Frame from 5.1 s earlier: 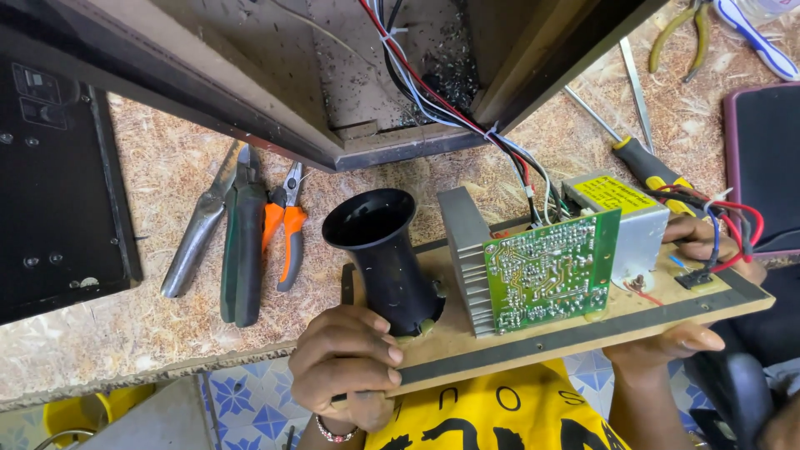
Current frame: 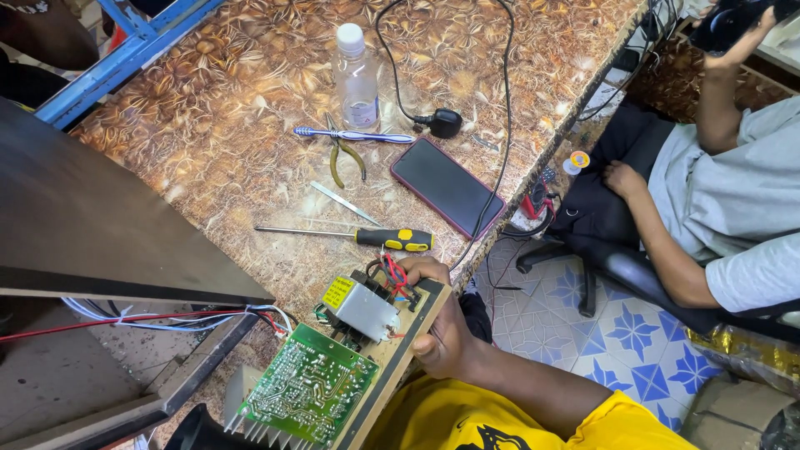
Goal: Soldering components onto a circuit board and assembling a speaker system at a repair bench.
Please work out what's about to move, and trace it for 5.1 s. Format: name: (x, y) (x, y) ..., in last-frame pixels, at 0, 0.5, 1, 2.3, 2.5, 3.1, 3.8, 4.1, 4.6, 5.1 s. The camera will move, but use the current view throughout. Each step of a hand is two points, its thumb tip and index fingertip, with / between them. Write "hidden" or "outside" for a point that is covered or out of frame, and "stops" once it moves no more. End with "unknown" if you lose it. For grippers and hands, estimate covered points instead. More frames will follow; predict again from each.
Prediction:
wooden speaker panel with green circuit board and port tube: (328, 390) (325, 394) (353, 384) (359, 381) (368, 375) (372, 379) (369, 376) (353, 375) (276, 376) (273, 367)
right hand: (425, 339)/(408, 281) (423, 341)/(406, 280) (427, 351)/(407, 276) (443, 338)/(427, 269) (449, 337)/(432, 273) (444, 336)/(420, 282) (439, 336)/(421, 280) (405, 345)/(402, 275) (339, 327)/(375, 241) unknown

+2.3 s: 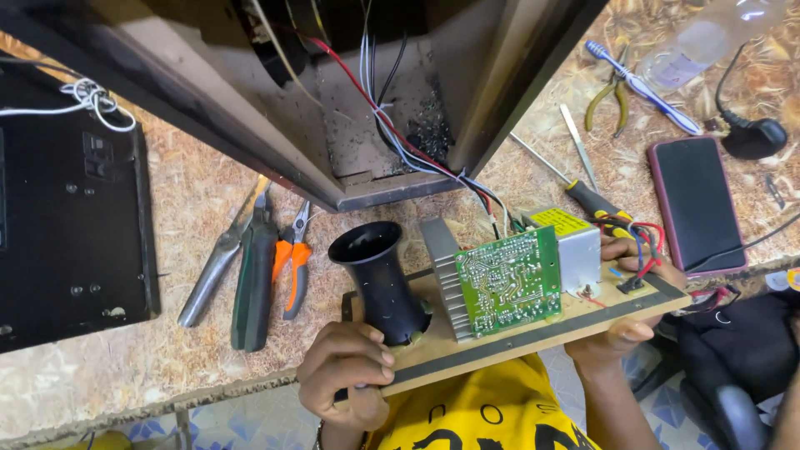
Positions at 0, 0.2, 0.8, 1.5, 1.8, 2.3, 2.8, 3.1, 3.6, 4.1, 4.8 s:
wooden speaker panel with green circuit board and port tube: (502, 306) (508, 307) (511, 314) (512, 309) (505, 298) (472, 251) (472, 241) stops
small black transistor chip with metal tab: outside outside outside outside outside outside outside (448, 179) (411, 446) outside outside
left hand: (369, 379)/(390, 369) (368, 374)/(390, 368) (371, 369)/(386, 364) (367, 365)/(384, 363) (364, 357)/(377, 354) (328, 300)/(356, 297) (297, 405)/(304, 364) outside/(325, 421) outside/(407, 406) outside/(418, 435) outside
right hand: (644, 339)/(647, 265) (643, 341)/(631, 270) (644, 337)/(622, 270) (645, 335)/(628, 270) (631, 319)/(629, 253) (629, 260)/(742, 208) unknown

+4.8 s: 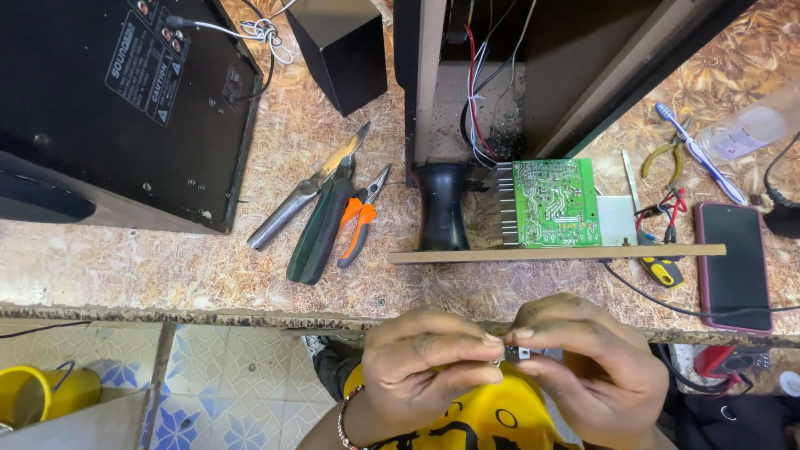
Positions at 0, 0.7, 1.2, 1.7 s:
left hand: (496, 376)/(494, 346) (519, 394)/(511, 365) (519, 390)/(505, 354) (518, 385)/(506, 353)
right hand: (520, 358)/(522, 335) (546, 368)/(527, 342) (541, 362)/(523, 333) (538, 360)/(525, 332)

